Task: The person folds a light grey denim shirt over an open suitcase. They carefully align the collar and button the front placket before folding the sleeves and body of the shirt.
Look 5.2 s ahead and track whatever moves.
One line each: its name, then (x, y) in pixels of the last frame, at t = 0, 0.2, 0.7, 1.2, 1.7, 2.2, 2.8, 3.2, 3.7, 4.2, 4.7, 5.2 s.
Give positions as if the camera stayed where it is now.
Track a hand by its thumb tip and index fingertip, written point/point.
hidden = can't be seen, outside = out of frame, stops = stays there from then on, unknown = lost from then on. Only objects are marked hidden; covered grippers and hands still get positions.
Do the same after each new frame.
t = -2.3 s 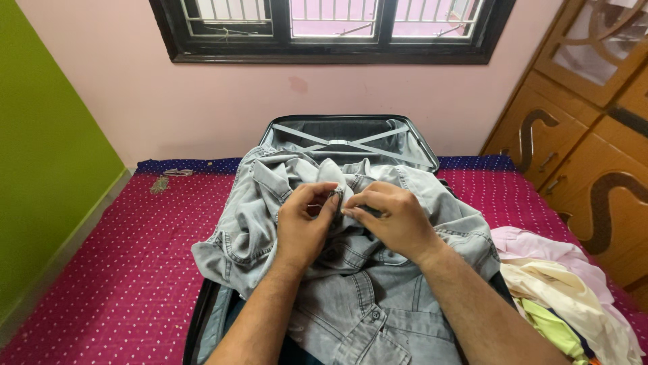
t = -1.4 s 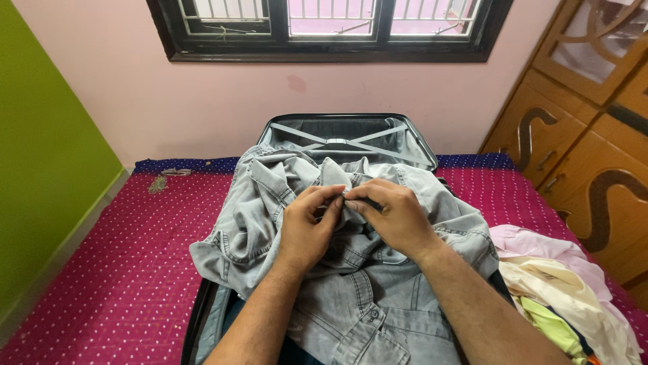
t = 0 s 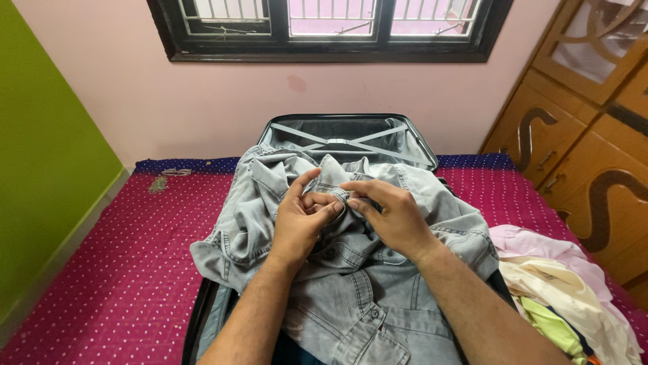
left hand: (338, 205)/(320, 172) (336, 206)/(321, 173) (339, 207)/(322, 181) (337, 206)/(328, 188) (339, 207)/(345, 201) (342, 211)/(346, 202) (329, 208)/(332, 199) (312, 194)/(312, 186) (340, 221)/(338, 201) (282, 184)/(277, 172) (326, 197)/(298, 159) (299, 203)/(300, 195)
right hand: (349, 204)/(344, 185) (355, 211)/(332, 197) (351, 213)/(349, 205) (351, 211)/(349, 202) (356, 206)/(352, 198) (354, 204)/(355, 199) (349, 216)/(341, 206) (369, 200)/(360, 197) (379, 205)/(380, 176) (357, 229)/(357, 214) (362, 210)/(366, 204) (355, 203)/(363, 195)

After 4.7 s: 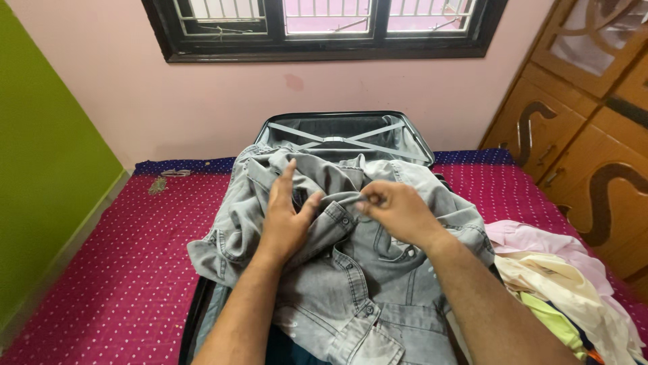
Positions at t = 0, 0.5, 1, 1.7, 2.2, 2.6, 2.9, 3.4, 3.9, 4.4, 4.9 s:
light grey denim shirt: (342, 248) (340, 248) (340, 247) (340, 248) (336, 236) (338, 237) (333, 208) (323, 215) (320, 213) (332, 215) (332, 205)
left hand: (321, 196)/(292, 158) (294, 201)/(295, 194) (310, 216)/(305, 188) (309, 216)/(302, 189) (307, 219)/(298, 191) (320, 201)/(318, 191) (337, 268)/(337, 240) (308, 197)/(312, 181) (279, 175)/(288, 164) (305, 203)/(309, 191) (292, 170)/(294, 167)
right hand: (357, 208)/(361, 201) (350, 201)/(358, 192) (365, 204)/(363, 189) (362, 214)/(361, 201) (325, 340)/(333, 310) (336, 333)/(319, 312) (333, 260)/(333, 246) (350, 246)/(348, 161) (387, 213)/(377, 187) (419, 172)/(406, 193) (407, 161)/(414, 156)

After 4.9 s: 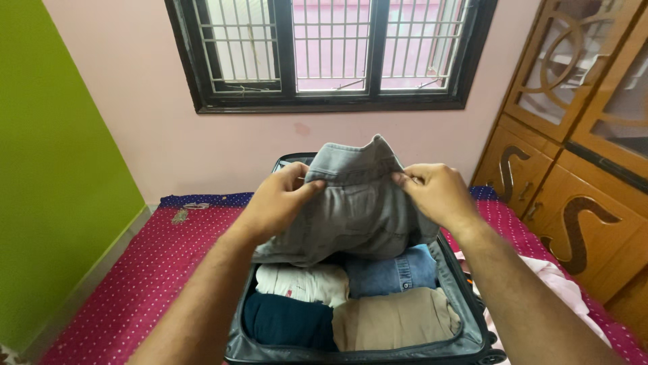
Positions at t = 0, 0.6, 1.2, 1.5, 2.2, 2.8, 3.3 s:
light grey denim shirt: (344, 208) (390, 206) (376, 215) (375, 205) (356, 152) (369, 154) (354, 174)
left hand: (320, 180)/(320, 180) (366, 173)/(401, 168) (370, 214)/(392, 203) (371, 173)/(373, 161) (324, 70)/(316, 72) (332, 104)/(324, 90) (240, 81)/(249, 71)
right hand: (395, 178)/(400, 177) (390, 184)/(390, 170) (413, 212)/(402, 179) (425, 198)/(419, 170) (401, 149)/(390, 151) (480, 85)/(473, 74) (458, 113)/(455, 105)

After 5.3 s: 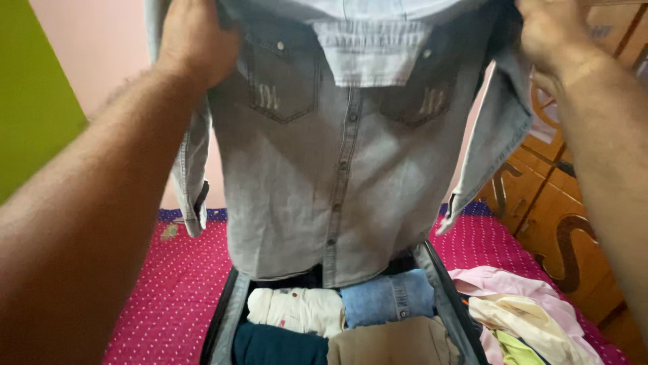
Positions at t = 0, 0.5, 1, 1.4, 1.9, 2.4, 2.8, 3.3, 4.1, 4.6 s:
light grey denim shirt: (344, 142) (356, 189) (352, 270) (355, 133) (341, 162) (339, 185) (340, 212) (340, 233) (346, 239) (344, 243)
left hand: (232, 25)/outside (223, 66)/(231, 63) (256, 176)/(265, 193) (270, 55)/(244, 26) (251, 135)/(252, 116) (287, 176)/(251, 161) (280, 233)/(265, 210) (263, 290)/(247, 272) (279, 330)/(258, 291) (286, 328)/(304, 293)
right hand: outside (500, 24)/(484, 33) (430, 129)/(420, 133) (466, 25)/(474, 8) (437, 127)/(431, 120) (405, 175)/(430, 153) (426, 229)/(438, 197) (428, 288)/(429, 258) (444, 303)/(445, 279) (415, 333)/(388, 304)

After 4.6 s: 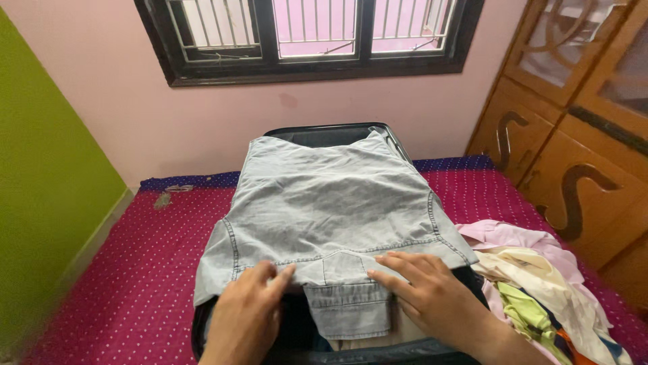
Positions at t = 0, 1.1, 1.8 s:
light grey denim shirt: (329, 213) (332, 223) (330, 227)
left hand: (274, 299)/(291, 264) (331, 358)/(335, 338) (369, 296)/(369, 287)
right hand: (401, 298)/(374, 272) (395, 346)/(377, 329) (459, 232)/(459, 230)

